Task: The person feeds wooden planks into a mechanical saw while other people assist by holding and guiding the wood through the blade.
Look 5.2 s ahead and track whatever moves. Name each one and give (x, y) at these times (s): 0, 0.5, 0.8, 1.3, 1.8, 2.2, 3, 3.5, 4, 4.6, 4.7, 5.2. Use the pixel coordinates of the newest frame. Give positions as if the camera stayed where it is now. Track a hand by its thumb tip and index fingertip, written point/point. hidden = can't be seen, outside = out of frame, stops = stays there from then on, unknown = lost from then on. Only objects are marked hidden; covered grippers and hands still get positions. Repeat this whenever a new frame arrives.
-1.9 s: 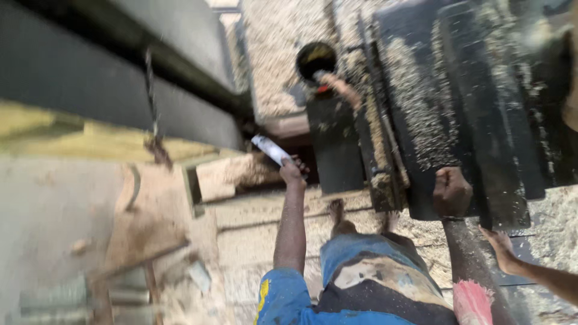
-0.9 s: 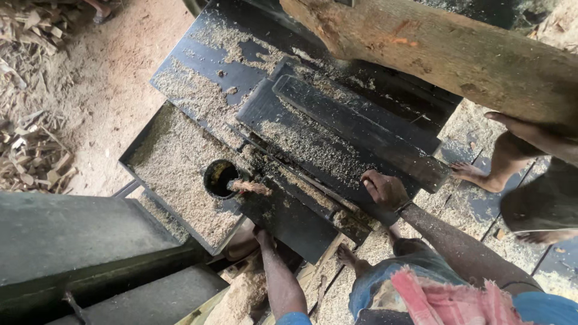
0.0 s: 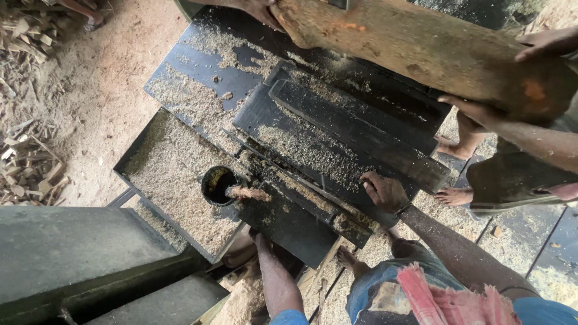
flat metal scraper blade: hidden hidden hidden hidden hidden (250, 240) (0, 255) hidden hidden (239, 210) (279, 205) (318, 202)
left hand: (257, 213)/(256, 206) (256, 214)/(255, 205) (256, 213)/(256, 206) (259, 210)/(256, 204) (251, 213)/(254, 206) (259, 239)/(269, 242) (67, 249)/(115, 242) outside outside (264, 216)/(276, 208) (306, 220)/(319, 214) (340, 219)/(350, 217)

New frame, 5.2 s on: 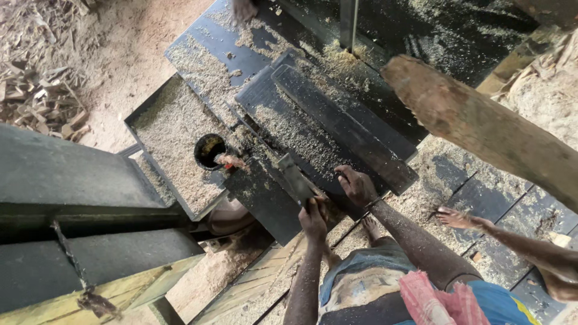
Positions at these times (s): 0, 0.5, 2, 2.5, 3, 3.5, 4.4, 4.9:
flat metal scraper blade: (296, 180) (309, 179) (331, 184) (329, 182) stops
long narrow black board: (343, 128) (343, 128) (341, 118) (456, 153) (398, 109) (365, 94) stops
left hand: (312, 199)/(322, 200) (324, 197)/(333, 200) (340, 198)/(345, 200) (338, 194)/(341, 196) (335, 194)/(338, 195) (336, 196)/(340, 198) (334, 200)/(339, 202) (335, 200)/(341, 202)
right hand: (340, 177)/(338, 168) (365, 176)/(364, 149) (363, 161)/(364, 127) (482, 202)/(483, 161) (420, 144)/(417, 121) (352, 128)/(346, 114) (346, 176)/(343, 160) (398, 168)/(398, 159)

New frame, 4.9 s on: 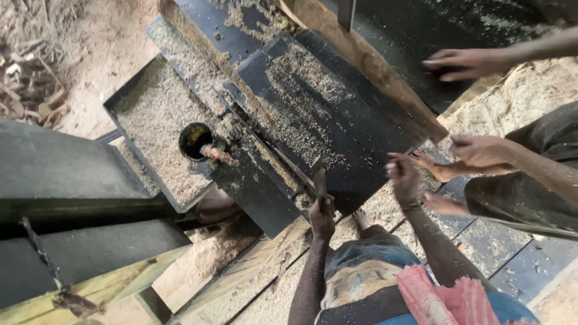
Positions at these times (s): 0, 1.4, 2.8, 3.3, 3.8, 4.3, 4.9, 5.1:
flat metal scraper blade: (320, 184) (320, 181) (205, 231) hidden hidden hidden hidden hidden
long narrow black board: (361, 90) (384, 98) hidden (346, 96) stops
left hand: (327, 198)/(333, 200) (331, 193)/(336, 194) (219, 228)/(234, 221) (220, 202)/(222, 202) (228, 189)/(225, 188) (229, 184)/(229, 177) stops
right hand: (392, 165)/(392, 156) (438, 149)/(435, 151) (319, 164)/(319, 152) (320, 165)/(320, 154) (324, 180)/(326, 166) (327, 185)/(329, 170) stops

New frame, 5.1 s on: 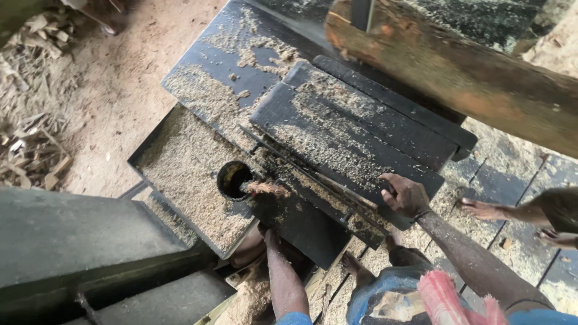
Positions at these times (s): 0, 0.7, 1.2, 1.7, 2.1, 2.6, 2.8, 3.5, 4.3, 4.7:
left hand: (271, 208)/(269, 201) (264, 208)/(263, 200) (258, 220)/(260, 216) (260, 211)/(265, 209) (261, 209)/(267, 212) (292, 261)/(304, 268) (300, 279)/(313, 283) outside/(34, 186) outside outside

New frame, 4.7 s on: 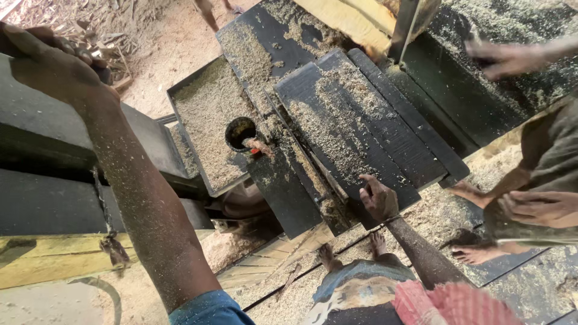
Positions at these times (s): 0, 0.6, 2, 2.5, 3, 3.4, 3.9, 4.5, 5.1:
flat metal scraper blade: hidden (244, 141) (339, 184) (336, 179) (331, 172) (338, 170) (339, 172) (338, 169) (333, 168)
left hand: (8, 36)/(53, 44) (261, 154)/(278, 156) (345, 205)/(352, 212) (343, 200)/(349, 206) (340, 197)/(344, 205) (345, 193)/(349, 204) (346, 193)/(349, 204) (345, 193)/(349, 202) (341, 192)/(345, 199)
right hand: (364, 187)/(362, 176) (362, 185)/(362, 174) (361, 184)/(359, 172) (358, 184)/(359, 170) (354, 181)/(356, 170) (359, 182)/(362, 167) (361, 183)/(364, 168) (359, 181)/(363, 166) (356, 178)/(357, 166)

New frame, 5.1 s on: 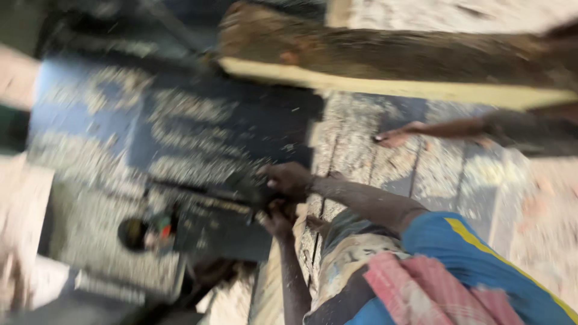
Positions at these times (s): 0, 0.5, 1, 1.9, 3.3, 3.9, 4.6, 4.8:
flat metal scraper blade: (248, 191) (254, 193) (251, 187) (251, 190) (260, 191) (257, 189) (256, 193) (255, 194)
left hand: (272, 203)/(281, 203) (274, 205)/(285, 205) (275, 199)/(285, 200) (274, 203)/(285, 203) stops

